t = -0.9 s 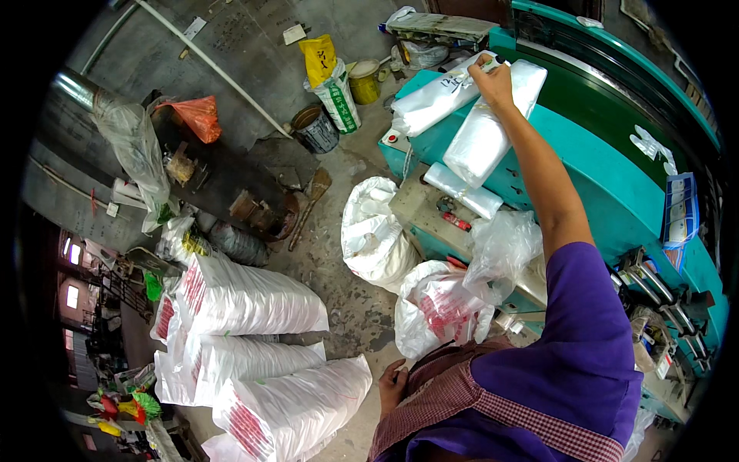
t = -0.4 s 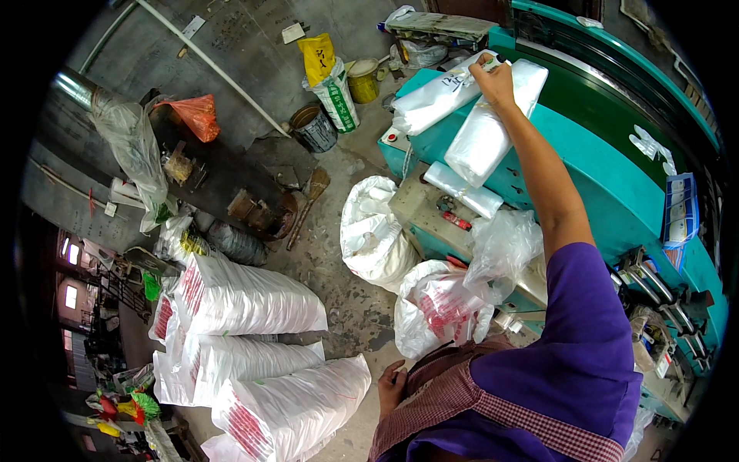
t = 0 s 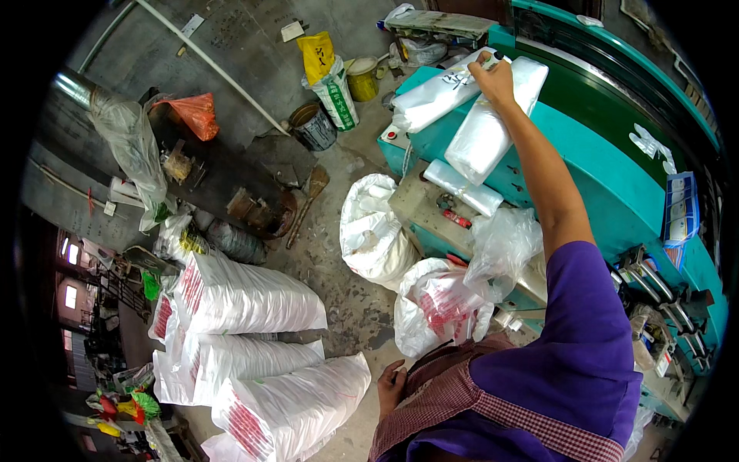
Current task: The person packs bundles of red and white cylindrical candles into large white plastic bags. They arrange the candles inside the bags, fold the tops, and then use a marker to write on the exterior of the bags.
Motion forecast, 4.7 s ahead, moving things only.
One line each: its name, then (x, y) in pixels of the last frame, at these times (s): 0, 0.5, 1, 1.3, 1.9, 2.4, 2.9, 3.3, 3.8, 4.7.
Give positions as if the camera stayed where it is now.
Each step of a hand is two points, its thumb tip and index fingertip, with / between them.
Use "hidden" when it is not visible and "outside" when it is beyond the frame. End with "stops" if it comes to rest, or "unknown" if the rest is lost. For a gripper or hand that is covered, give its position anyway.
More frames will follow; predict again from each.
white marker pen: (491, 62) (492, 63) (490, 62) (490, 62) (492, 65) (487, 46) (481, 30) (369, 318) outside outside
open white sack of candles with green stripe: (223, 448) (223, 448) (223, 448) (223, 448) (223, 448) (223, 448) (223, 448) (223, 448) (223, 448) outside
left hand: (404, 370)/(404, 362) (404, 370)/(404, 362) (405, 369)/(405, 361) (406, 369)/(405, 360) (408, 369)/(408, 360) (418, 365)/(418, 358) (423, 395)/(423, 383) (376, 454)/(369, 444) outside outside
right hand: (470, 65)/(475, 68) (471, 65)/(474, 69) (469, 67)/(474, 70) (469, 67)/(474, 71) (471, 69)/(475, 73) (491, 66)/(490, 54) (476, 22)/(477, 29) (365, 316)/(358, 306) outside outside

